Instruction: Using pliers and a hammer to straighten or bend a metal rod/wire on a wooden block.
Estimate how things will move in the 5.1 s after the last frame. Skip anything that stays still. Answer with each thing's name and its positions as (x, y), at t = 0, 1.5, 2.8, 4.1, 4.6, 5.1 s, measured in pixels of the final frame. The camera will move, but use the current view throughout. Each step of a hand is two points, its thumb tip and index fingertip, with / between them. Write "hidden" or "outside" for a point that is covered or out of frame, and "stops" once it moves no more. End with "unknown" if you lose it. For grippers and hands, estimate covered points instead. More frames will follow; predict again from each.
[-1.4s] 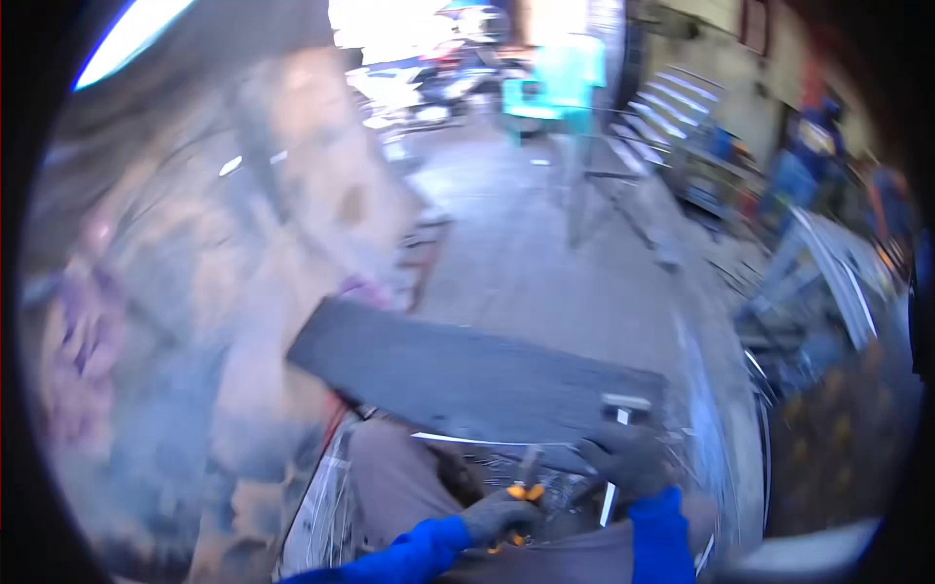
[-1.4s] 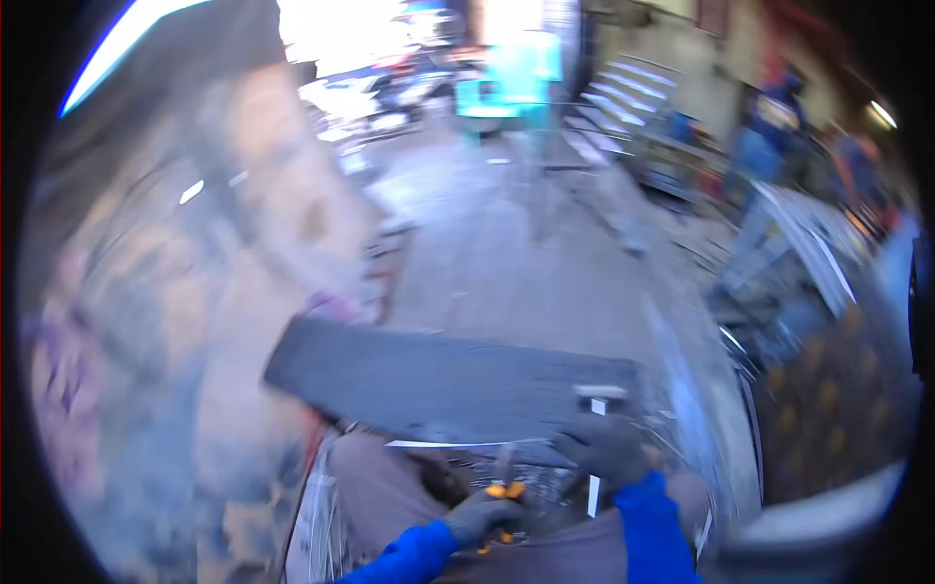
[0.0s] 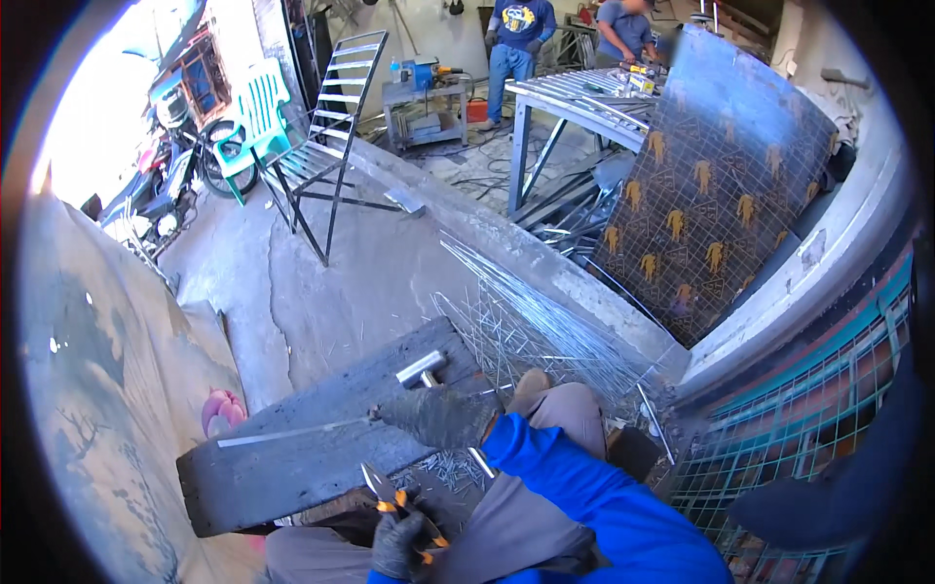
orange-handled pliers: (396, 505) (392, 476) (397, 515) (397, 522) (425, 512) (430, 511)
thin metal wire: (358, 422) (353, 417) (385, 452) (361, 458) (372, 400) (367, 395)
left hand: (418, 519)/(417, 498) (415, 497)/(415, 467) (422, 518)/(422, 519) (411, 537)/(428, 532) (437, 526)/(428, 518) (438, 532)/(430, 515)
right hand: (396, 425)/(376, 414) (403, 406)/(408, 391) (407, 452)/(415, 431) (382, 455)/(386, 435) (398, 408)/(405, 389) (400, 403)/(415, 390)

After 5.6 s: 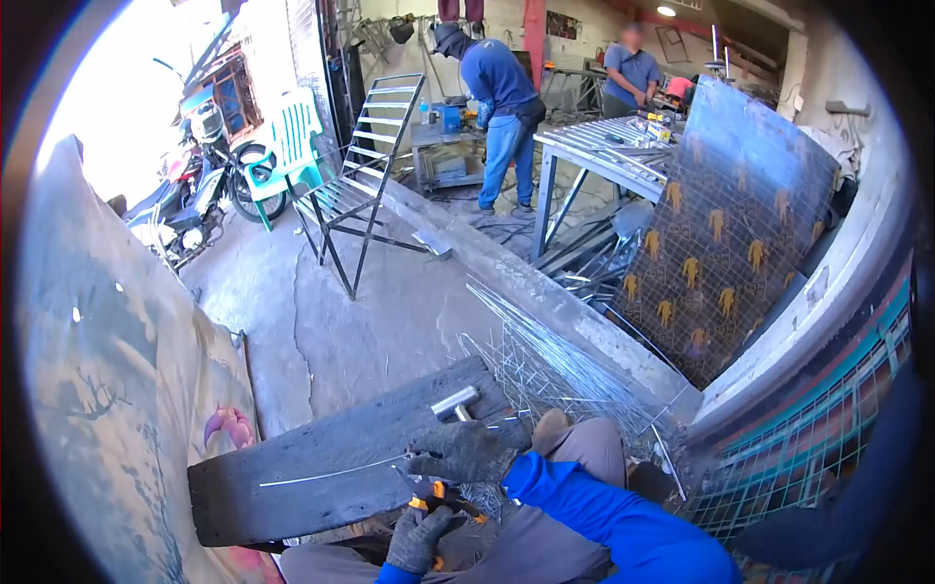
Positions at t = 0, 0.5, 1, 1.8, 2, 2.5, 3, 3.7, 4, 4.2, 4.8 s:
orange-handled pliers: (430, 498) (442, 481) (455, 476) (445, 495) (453, 493) (435, 490) (438, 491) (431, 497) (436, 495) (436, 495) (438, 518)
thin metal wire: (392, 460) (395, 450) (405, 437) (392, 465) (395, 463) (386, 453) (396, 441) (401, 446) (392, 454) (391, 454) (401, 470)
left hand: (447, 512)/(450, 497) (460, 495)/(465, 480) (472, 483)/(474, 469) (464, 511)/(469, 507) (471, 508)/(469, 499) (453, 506)/(452, 488) (458, 501)/(464, 499) (454, 505)/(456, 502) (458, 505)/(463, 503) (459, 507)/(464, 497) (459, 525)/(466, 518)
right hand: (413, 468)/(416, 449) (422, 455)/(422, 439) (432, 441)/(442, 430) (430, 457)/(436, 445) (432, 457)/(442, 448) (435, 473)/(433, 433) (444, 460)/(438, 432) (422, 468)/(429, 440) (423, 462)/(434, 438) (424, 464)/(435, 440) (422, 479)/(433, 457)

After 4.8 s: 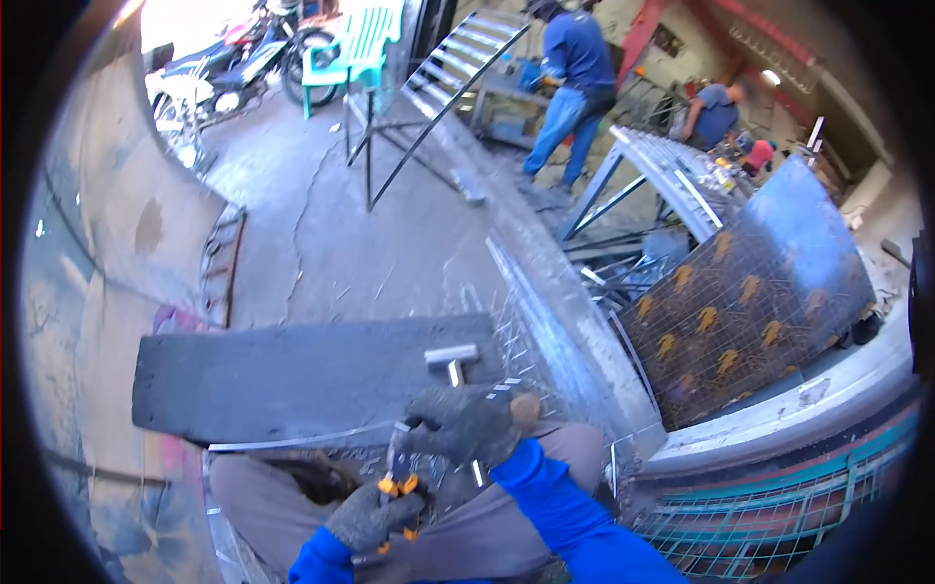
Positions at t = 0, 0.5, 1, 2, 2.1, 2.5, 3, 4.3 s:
thin metal wire: (377, 426) (373, 428) (366, 433) (367, 429) (370, 428) (374, 430) (374, 429) (375, 446)
left hand: (419, 501)/(425, 494) (417, 499)/(422, 487) (415, 501)/(418, 492) (410, 492)/(412, 479) (409, 491)/(410, 477) (422, 488)/(424, 489) (422, 490)/(426, 495) (428, 495)/(432, 499)

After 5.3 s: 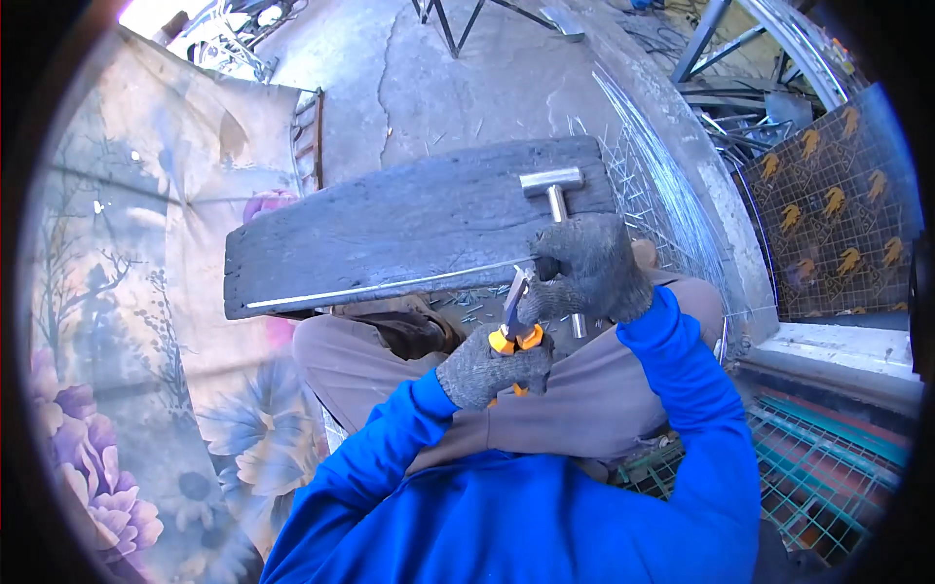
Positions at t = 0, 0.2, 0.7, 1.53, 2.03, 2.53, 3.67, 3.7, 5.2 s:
orange-handled pliers: (516, 336) (511, 326) (509, 342) (521, 322) (517, 311) (512, 286) (483, 314) (483, 312) (506, 337)
thin metal wire: (460, 273) (471, 270) (485, 237) (466, 243) (480, 267) (500, 245) (456, 245) (458, 246) (485, 277)
left hand: (544, 364)/(545, 356) (541, 348)/(538, 338) (532, 354)/(537, 352) (536, 350)/(546, 329) (538, 327)/(545, 324) (522, 293)/(532, 293) (499, 345)/(513, 308) (499, 346)/(514, 308) (534, 354)/(535, 350)
right hand: (520, 315)/(556, 270) (520, 311)/(539, 267) (509, 292)/(529, 238) (546, 265)/(523, 226) (542, 255)/(520, 217) (526, 257)/(515, 200) (526, 261)/(512, 233) (525, 257)/(511, 232) (532, 283)/(524, 269)

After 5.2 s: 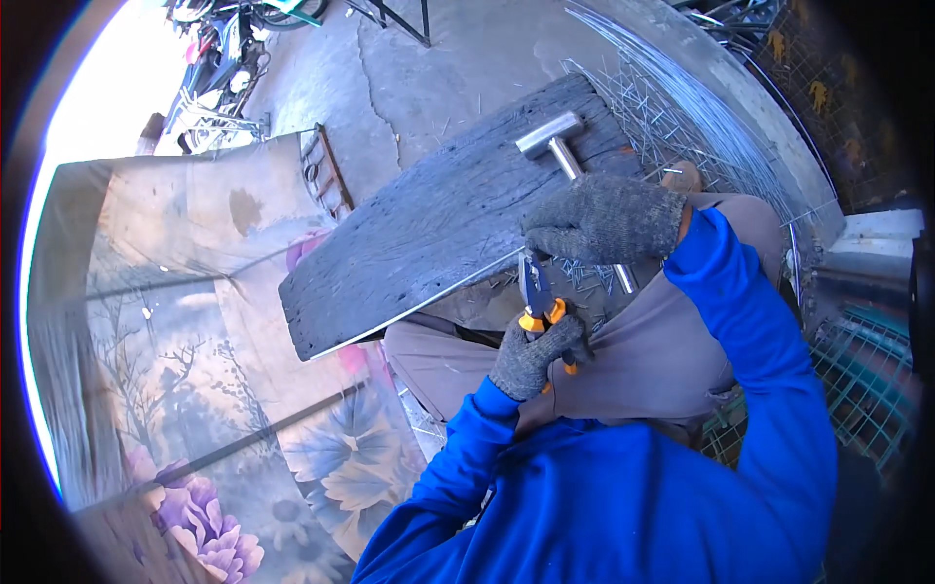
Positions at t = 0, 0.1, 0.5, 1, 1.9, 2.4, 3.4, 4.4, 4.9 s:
orange-handled pliers: (542, 315) (543, 313) (550, 312) (550, 286) (528, 298) (546, 317) (527, 331) (425, 308) (428, 313)
thin metal wire: (497, 263) (497, 260) (472, 285) (471, 250) (472, 293) (496, 291) (481, 222) (483, 281) (496, 286)
left hand: (574, 326)/(578, 320) (573, 323)/(578, 319) (580, 322)/(579, 309) (574, 291)/(571, 286) (537, 297)/(530, 290) (560, 346)/(564, 329) (547, 351)/(556, 324) (438, 303)/(447, 271) (443, 304)/(454, 275)
right hand: (545, 254)/(538, 240) (547, 240)/(540, 225) (541, 295)/(536, 258) (518, 262)/(530, 230) (516, 302)/(522, 256) (553, 314)/(527, 262) (522, 273)/(499, 187) (553, 165)/(589, 149) (629, 71)/(644, 63)

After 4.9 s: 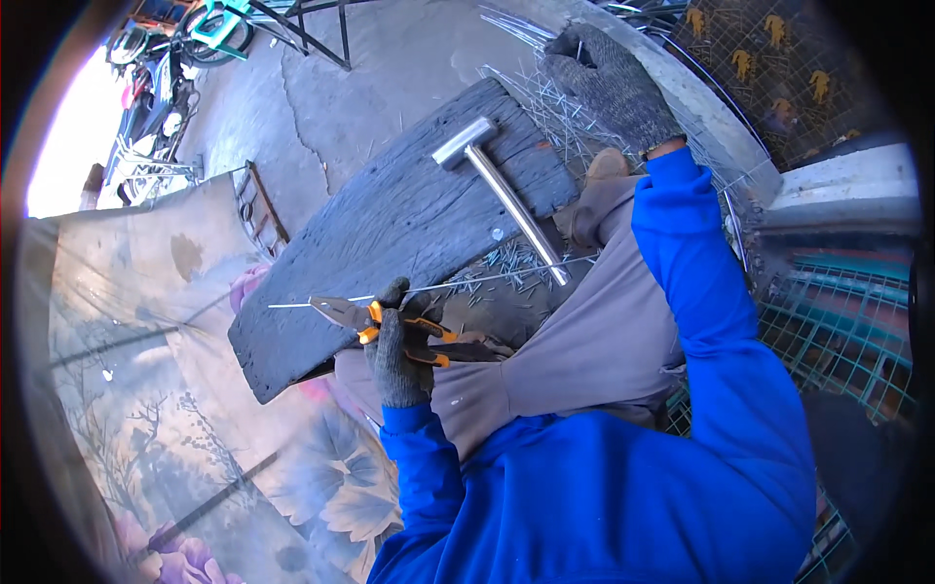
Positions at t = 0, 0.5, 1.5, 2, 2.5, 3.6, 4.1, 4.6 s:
orange-handled pliers: (377, 324) (378, 325) (326, 304) (440, 291) (435, 303) (440, 309) (437, 325) (452, 329)
thin metal wire: (438, 288) (437, 288) (360, 226) (312, 243) (340, 265) (350, 278) (349, 288) (360, 305)
left hand: (390, 312)/(396, 285) (390, 313)/(393, 288) (319, 300)/(348, 257) (463, 303)/(472, 282) (461, 309)/(465, 299) (459, 315)/(476, 303) (461, 337)/(471, 322) (482, 322)/(491, 334)
right hand: (541, 65)/(557, 56) (543, 39)/(570, 45) (470, 209)/(452, 194) (474, 185)/(459, 170) (472, 206)/(459, 191) (474, 208)/(460, 193) (467, 219)/(462, 203) (478, 230)/(482, 212)

